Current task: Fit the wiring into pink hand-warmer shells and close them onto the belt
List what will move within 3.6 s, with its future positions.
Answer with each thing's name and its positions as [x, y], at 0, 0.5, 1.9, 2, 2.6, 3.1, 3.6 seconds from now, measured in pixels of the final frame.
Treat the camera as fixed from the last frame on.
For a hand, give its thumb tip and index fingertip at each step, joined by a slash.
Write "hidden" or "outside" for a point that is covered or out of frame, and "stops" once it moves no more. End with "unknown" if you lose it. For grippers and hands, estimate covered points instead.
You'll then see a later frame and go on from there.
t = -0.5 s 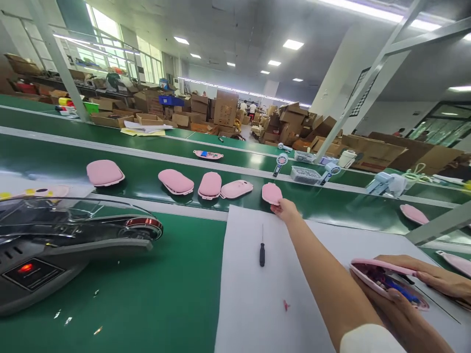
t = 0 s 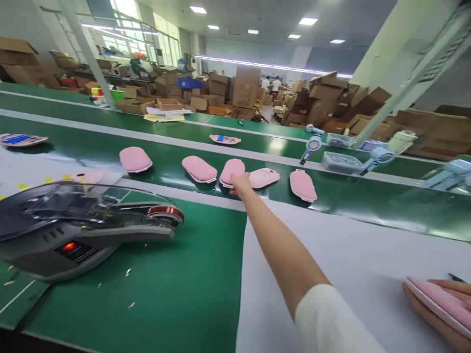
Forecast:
pink hand-warmer shell: [232, 173] [243, 176] [264, 234] [263, 239] [277, 251] [276, 254] [294, 255]
right hand: [232, 174]/[235, 176] [248, 174]/[245, 177] [235, 264]/[249, 225] [244, 257]/[244, 233] [266, 259]/[261, 266] [268, 270]/[257, 271] [281, 243]/[266, 244]

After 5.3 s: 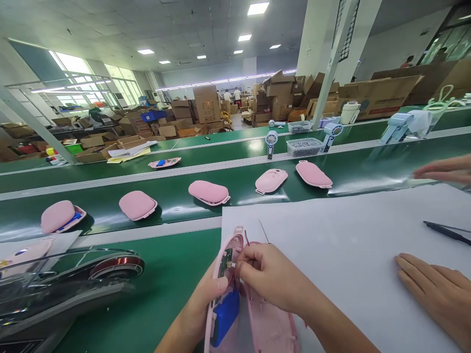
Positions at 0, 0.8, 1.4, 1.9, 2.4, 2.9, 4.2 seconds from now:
pink hand-warmer shell: [241, 299] [247, 293] [240, 293] [242, 302] [242, 299] [238, 292] [229, 297]
left hand: [228, 276]/[243, 241] [230, 275]/[240, 257] [228, 279]/[240, 235] [222, 274]/[241, 239] [219, 270]/[247, 254] [229, 282]/[241, 238] [217, 265]/[235, 277]
right hand: [247, 270]/[248, 282] [254, 246]/[257, 261] [240, 249]/[242, 254] [248, 274]/[248, 280] [249, 271]/[246, 286] [249, 275]/[252, 284] [251, 272]/[253, 250]

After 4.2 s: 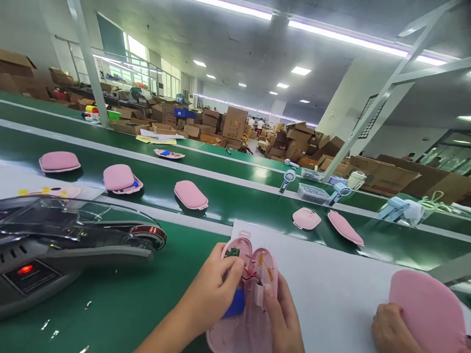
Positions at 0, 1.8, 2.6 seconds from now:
pink hand-warmer shell: [243, 294] [236, 286] [235, 304]
left hand: [243, 262]/[252, 279] [238, 273]/[236, 239] [238, 253]/[238, 246]

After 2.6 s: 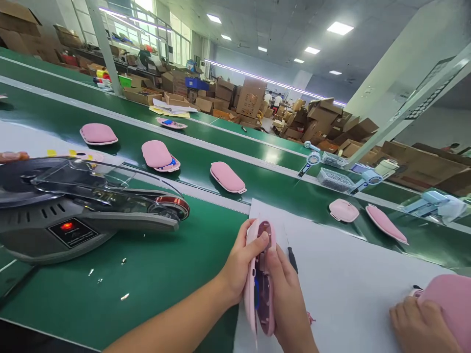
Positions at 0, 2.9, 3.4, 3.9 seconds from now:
pink hand-warmer shell: [261, 277] outside outside [233, 352]
left hand: [266, 232]/[261, 224] [250, 271]/[280, 317] unknown
right hand: [270, 243]/[261, 229] [286, 241]/[278, 293] unknown

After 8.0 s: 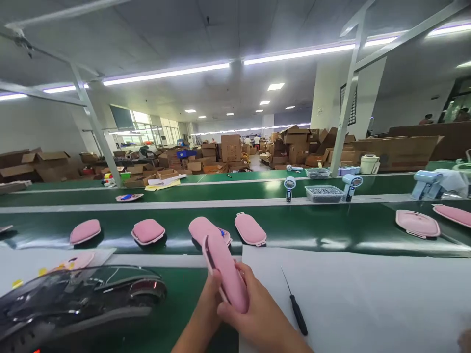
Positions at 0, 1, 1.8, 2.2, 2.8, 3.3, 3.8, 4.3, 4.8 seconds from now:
pink hand-warmer shell: [225, 273] [245, 290] [242, 291] [243, 291] [244, 292] [249, 295] [255, 292] [255, 309] [256, 316]
left hand: [215, 270]/[236, 267] [228, 269]/[248, 268] [225, 276]/[225, 259] [224, 277]/[226, 249] [228, 273]/[233, 276] [239, 277]/[235, 251] [254, 296]/[241, 254] [247, 304]/[248, 253] [245, 308]/[257, 258]

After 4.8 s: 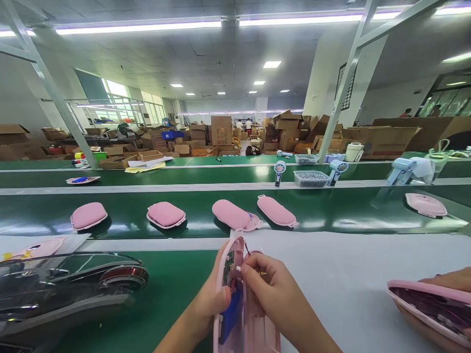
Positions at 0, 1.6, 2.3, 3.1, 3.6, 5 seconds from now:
pink hand-warmer shell: [240, 297] [244, 307] [244, 307] [242, 302] [241, 306] [245, 302]
right hand: [239, 270]/[244, 285] [252, 272]/[251, 268] [253, 278]/[256, 299] [250, 258]/[248, 255] [242, 271]/[234, 276] [261, 268]/[263, 248]

